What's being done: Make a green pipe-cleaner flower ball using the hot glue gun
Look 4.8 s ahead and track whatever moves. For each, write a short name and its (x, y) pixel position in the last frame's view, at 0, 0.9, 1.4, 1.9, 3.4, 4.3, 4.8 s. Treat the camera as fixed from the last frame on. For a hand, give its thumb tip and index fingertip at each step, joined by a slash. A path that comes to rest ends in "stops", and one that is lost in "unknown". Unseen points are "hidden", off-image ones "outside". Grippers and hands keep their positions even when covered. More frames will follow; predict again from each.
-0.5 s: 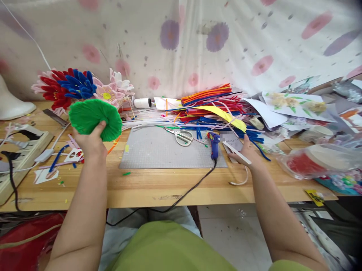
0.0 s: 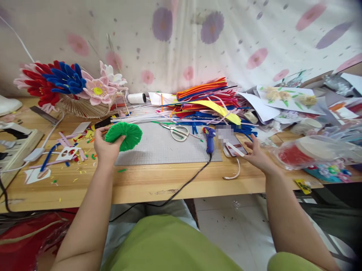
green pipe-cleaner flower head on wire stem: (124, 135) (146, 140) (147, 143) (151, 144) (138, 117) (147, 118) (148, 117)
left hand: (126, 136)/(109, 129) (143, 139)/(135, 132) (146, 141)/(138, 134) (144, 145)/(145, 135) (142, 120)/(135, 112) (138, 109)/(141, 114) (130, 109)/(141, 117)
right hand: (235, 152)/(253, 135) (246, 142)/(242, 133) (247, 145)/(241, 136) unknown

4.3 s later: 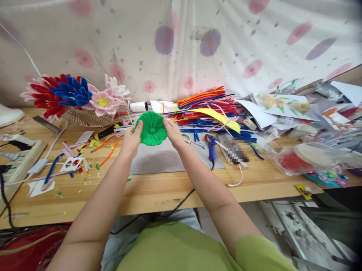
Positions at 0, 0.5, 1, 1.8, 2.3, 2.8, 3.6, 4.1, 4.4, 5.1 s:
green pipe-cleaner flower head on wire stem: (152, 128) (152, 127) (155, 116) (133, 120) (132, 129) (119, 129) (115, 130) (118, 130) stops
short curved green pipe cleaner: (168, 134) (168, 134) (168, 134) (168, 134) (168, 134) (162, 132) (159, 128) (149, 134) (152, 145) (157, 149)
left hand: (144, 120)/(146, 124) (136, 121)/(146, 127) (153, 125)/(151, 124) (142, 128)/(141, 130) (139, 136)/(141, 137) (126, 136)/(127, 136) (122, 136)/(123, 137) (125, 137)/(126, 139) (125, 137)/(128, 138) (127, 138)/(129, 137)
right hand: (162, 117)/(158, 122) (163, 118)/(158, 122) (163, 115)/(157, 117) (142, 143)/(146, 144) (138, 150)/(143, 151) (166, 130)/(166, 131) (170, 124)/(167, 125) (160, 135)/(161, 138) (163, 145)/(163, 146) (177, 129)/(176, 125)

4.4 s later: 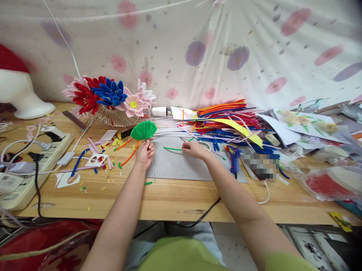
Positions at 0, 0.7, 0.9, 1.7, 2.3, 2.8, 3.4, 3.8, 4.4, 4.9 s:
green pipe-cleaner flower head on wire stem: (144, 131) (145, 131) (141, 131) (138, 131) (138, 130) (144, 133) (137, 137) stops
orange and red pipe-cleaner bundle: (222, 108) (222, 108) (222, 108) (222, 108) (221, 108) (216, 92) (174, 141) (177, 144) stops
left hand: (151, 139)/(153, 140) (152, 140)/(154, 139) (150, 139)/(152, 136) (154, 140)/(151, 135) (151, 139)/(149, 136) (155, 141)/(154, 144) (178, 144)/(176, 145) (178, 148)/(176, 147) (171, 146)/(174, 144) (165, 150)/(168, 146)
right hand: (184, 151)/(183, 152) (197, 136)/(195, 132) (196, 133)/(194, 130) (200, 125)/(200, 121) (206, 113)/(204, 106) (215, 97)/(213, 89) (179, 157)/(175, 148) (179, 145)/(180, 135) (179, 146)/(176, 136) (184, 148)/(177, 138)

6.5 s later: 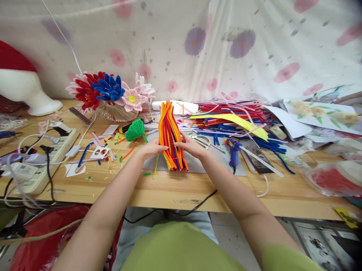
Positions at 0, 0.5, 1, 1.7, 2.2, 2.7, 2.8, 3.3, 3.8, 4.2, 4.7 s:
orange and red pipe-cleaner bundle: (171, 137) (173, 137) (171, 135) (175, 133) (179, 131) (216, 109) (226, 102) (223, 98) stops
blue pipe cleaner: hidden hidden hidden hidden (169, 132) (156, 130) (155, 133) (163, 134) (163, 136) (165, 124) (165, 124)
multicolour pipe-cleaner bundle (blue, pink, black): hidden hidden hidden hidden hidden hidden hidden (222, 113) (234, 96) (220, 84) (183, 131)
yellow paper strip: (240, 121) (240, 121) (240, 121) (240, 121) (240, 121) (240, 121) (240, 121) (240, 121) (240, 99) (241, 107) (227, 113)
left hand: (171, 150)/(173, 144) (168, 150)/(170, 144) (164, 141)/(165, 136) (175, 137)/(171, 141) (174, 124)/(173, 129) (160, 131)/(158, 135) (157, 132)/(154, 136) (161, 134)/(161, 139) (167, 139)/(164, 130) (180, 128)/(180, 127) (181, 128)/(185, 130)
right hand: (175, 146)/(173, 131) (179, 146)/(177, 132) (173, 144)/(175, 131) (176, 142)/(181, 124) (177, 136)/(186, 123) (209, 108)/(220, 99) (211, 100)/(220, 91) (212, 126)/(205, 118) (232, 88)/(228, 83) (225, 76)/(218, 71) (188, 123)/(185, 117)

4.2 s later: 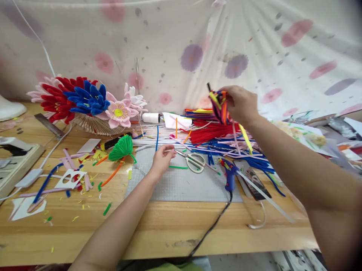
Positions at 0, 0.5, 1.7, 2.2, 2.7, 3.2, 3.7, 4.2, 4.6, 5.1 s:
multicolour pipe-cleaner bundle (blue, pink, black): (219, 105) (179, 154) (175, 149) (173, 150) (172, 154) (172, 152) (172, 146) (174, 154) (174, 146) (174, 150)
yellow paper strip: (244, 135) (231, 142) stops
left hand: (175, 149)/(175, 147) (176, 150)/(181, 153) (171, 171)/(169, 162) (166, 169)/(163, 161) (165, 171)/(165, 163) (166, 173)/(162, 163) (172, 166)/(170, 166) (173, 166)/(169, 165) (172, 168)/(170, 168) (169, 157)/(169, 158)
right hand: (226, 99)/(217, 93) (185, 146)/(181, 139) (179, 169)/(175, 151) (182, 169)/(177, 151) (182, 171)/(178, 154) (177, 165)/(175, 151) (177, 163)/(178, 148) (177, 160)/(180, 147) (176, 159)/(180, 145) (173, 158)/(179, 143)

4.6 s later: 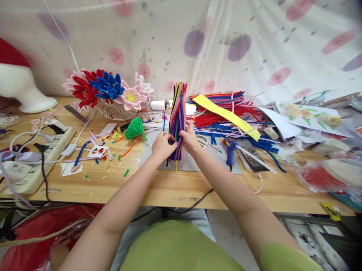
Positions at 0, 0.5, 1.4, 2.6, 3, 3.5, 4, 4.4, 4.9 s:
green pipe-cleaner flower head on wire stem: (135, 129) (135, 129) (135, 129) (151, 126) (168, 131) (172, 130) (165, 130) (162, 130) (158, 128)
multicolour pipe-cleaner bundle (blue, pink, black): (178, 123) (178, 126) (222, 98) (227, 114) stops
long green pipe cleaner: (173, 140) (175, 136) (157, 125) (207, 160) stops
left hand: (177, 142)/(175, 142) (173, 132)/(174, 132) (148, 144)/(145, 147) (155, 135)/(158, 135) (167, 144)/(170, 147) (167, 147)/(169, 147) (167, 141)/(171, 144) (164, 136)/(163, 142) (163, 136)/(162, 141)
right hand: (180, 134)/(184, 123) (177, 132)/(182, 121) (224, 74)/(224, 72) (171, 137)/(170, 139) (168, 141)/(168, 142) (169, 139)/(171, 139) (167, 140)/(169, 140) (163, 140)/(164, 138) (186, 150)/(187, 151)

